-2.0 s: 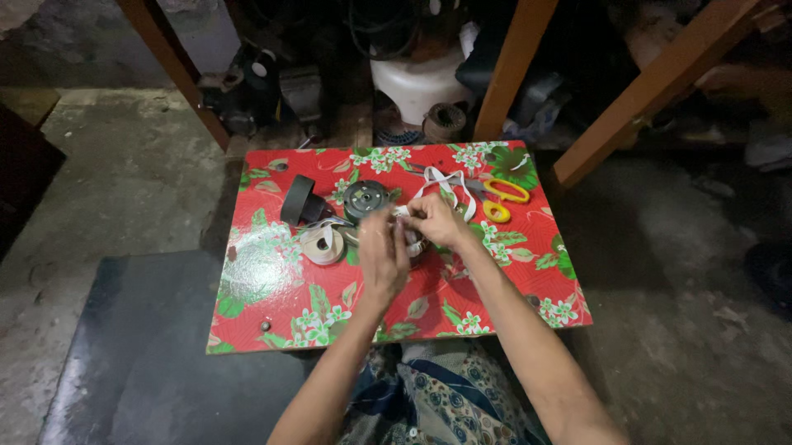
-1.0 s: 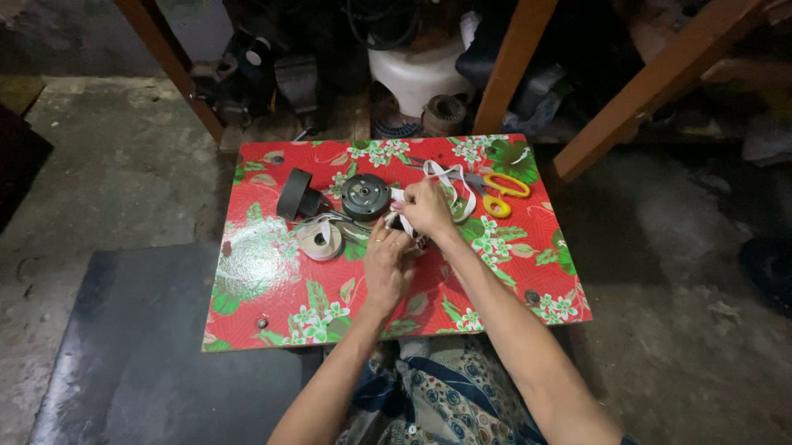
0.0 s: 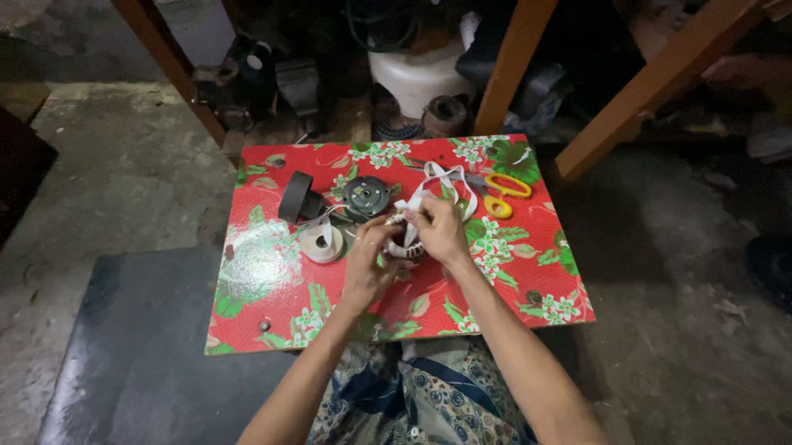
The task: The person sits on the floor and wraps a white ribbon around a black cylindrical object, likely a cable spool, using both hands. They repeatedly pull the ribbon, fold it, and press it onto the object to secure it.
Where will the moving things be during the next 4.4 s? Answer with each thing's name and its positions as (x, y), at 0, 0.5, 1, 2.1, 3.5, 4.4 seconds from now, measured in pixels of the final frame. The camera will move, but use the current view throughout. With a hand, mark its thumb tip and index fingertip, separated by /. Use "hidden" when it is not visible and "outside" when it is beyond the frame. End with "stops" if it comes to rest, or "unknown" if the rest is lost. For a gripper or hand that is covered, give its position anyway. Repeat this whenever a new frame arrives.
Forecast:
white cloth ribbon: (420, 194) (416, 193) (414, 194) (425, 183) (433, 181) (448, 206)
left hand: (405, 263)/(396, 231) (411, 263)/(406, 248) (412, 262)/(403, 255) (410, 220)/(396, 216) (400, 206)/(394, 204) (404, 207)/(393, 209)
right hand: (409, 214)/(421, 222) (399, 208)/(406, 210) (397, 207)/(410, 211) (405, 208)/(405, 208) (449, 218)/(451, 214) (455, 184)/(459, 184)

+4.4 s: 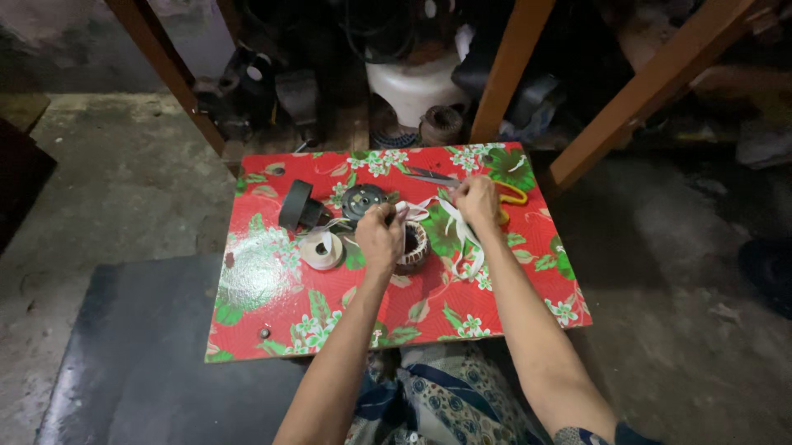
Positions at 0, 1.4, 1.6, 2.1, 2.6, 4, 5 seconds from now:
white cloth ribbon: (448, 213) (442, 240) stops
right hand: (454, 191)/(458, 191) (428, 278)/(428, 273) (430, 284)/(428, 279) (427, 277)/(425, 274) (415, 272)/(420, 270) (410, 277)/(418, 285) (411, 276)/(416, 280)

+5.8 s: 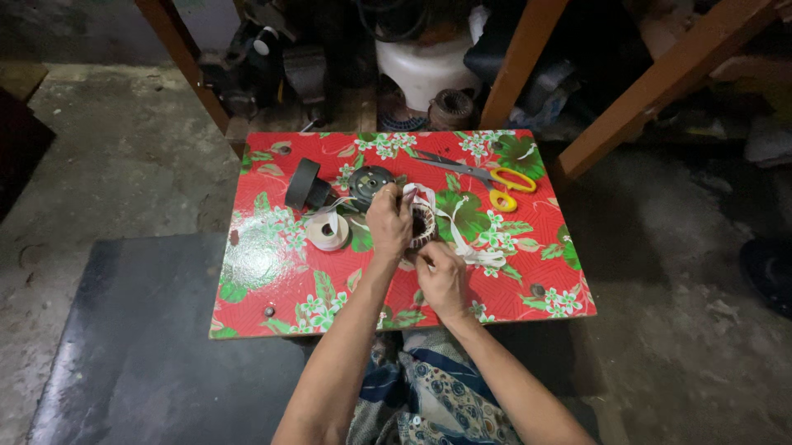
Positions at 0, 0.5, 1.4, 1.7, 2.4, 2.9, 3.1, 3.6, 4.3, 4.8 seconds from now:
white cloth ribbon: (453, 227) (451, 228) (452, 226) (449, 218) (433, 254) (441, 256) (440, 256) (427, 252) (437, 254) (443, 254)
right hand: (418, 255)/(423, 255) (421, 263)/(419, 252) (422, 250)/(426, 250) (421, 248)/(436, 243) (419, 225)/(410, 216) (423, 223)/(419, 225) (422, 221)/(420, 221) (414, 218)/(413, 216) (424, 219)/(420, 216) (419, 197)/(421, 195)

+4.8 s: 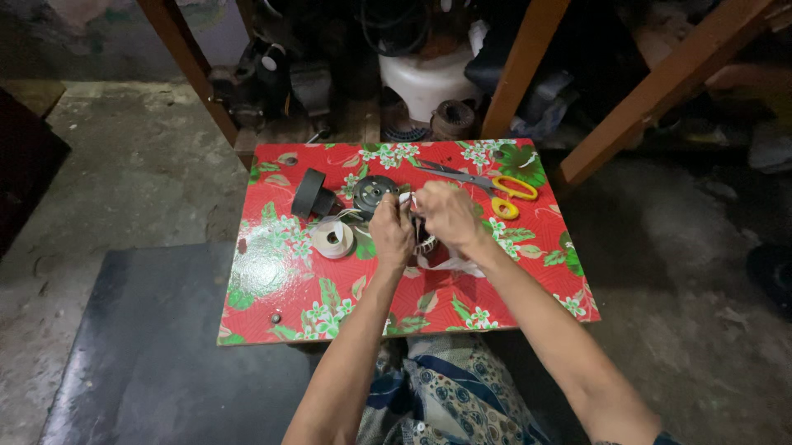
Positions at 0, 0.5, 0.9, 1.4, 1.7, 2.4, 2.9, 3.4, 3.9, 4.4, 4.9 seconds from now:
white cloth ribbon: (445, 263) (433, 200) (433, 233) (428, 230) (432, 232) (441, 231) (426, 258) (424, 256) (421, 269) (420, 258) (425, 224)
right hand: (420, 207)/(423, 205) (466, 105)/(475, 107) (432, 200)/(437, 192) (419, 198)/(420, 186) (444, 173)/(442, 163) (496, 202)/(479, 189) (436, 217)/(430, 199) (454, 283)/(443, 277) (428, 232)/(427, 220) (420, 191)/(425, 184) (452, 117)/(456, 118)

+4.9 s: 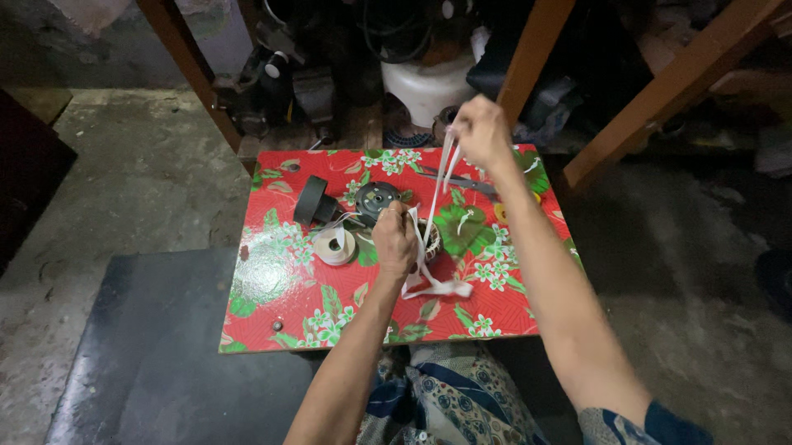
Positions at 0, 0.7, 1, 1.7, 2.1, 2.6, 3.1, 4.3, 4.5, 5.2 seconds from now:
white cloth ribbon: (428, 232) (424, 256) (422, 258) (444, 199) (421, 235) (420, 238) (430, 224) (423, 242) (422, 243) (421, 229)
right hand: (455, 125)/(460, 126) (427, 239)/(423, 228) (424, 232)/(427, 221) (479, 102)/(486, 105) (428, 250)/(423, 225) (424, 273)/(423, 253) (455, 243)/(459, 238) (437, 231)/(441, 221) (430, 215)/(437, 210) (418, 172)/(418, 169)

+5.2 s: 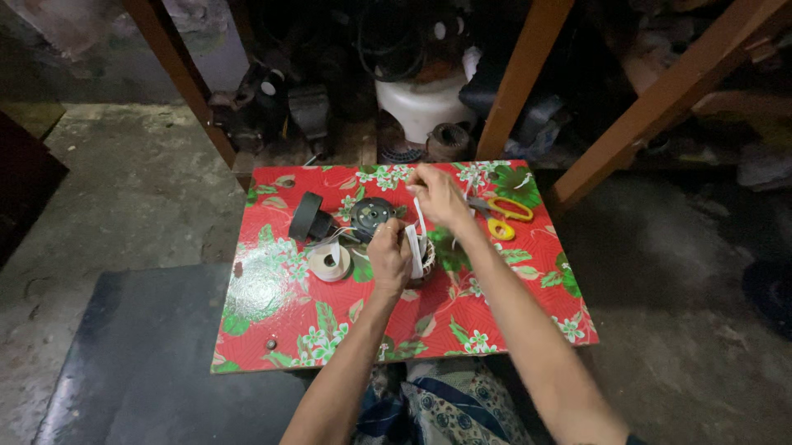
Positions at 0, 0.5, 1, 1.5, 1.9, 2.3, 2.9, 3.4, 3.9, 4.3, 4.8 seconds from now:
white cloth ribbon: (416, 244) (415, 248) (415, 248) (416, 251) (416, 250) (418, 256) (416, 258) (420, 256) (421, 257) (419, 256) (420, 263)
left hand: (405, 230)/(404, 230) (409, 229)/(406, 224) (413, 228)/(410, 225) (418, 230)/(411, 227) (417, 229)/(411, 229) (386, 231)/(389, 207) (287, 182)/(225, 164) (406, 258)/(401, 236) (412, 260)/(408, 247) stops
right hand: (413, 188)/(412, 185) (414, 236)/(410, 215) (415, 244)/(412, 219) (418, 244)/(411, 230) (417, 243)/(413, 235) (415, 237)/(415, 234) (410, 240)/(413, 241) (412, 238)/(414, 238) (412, 239)/(413, 238) (410, 239)/(412, 239) (420, 246)/(416, 243)

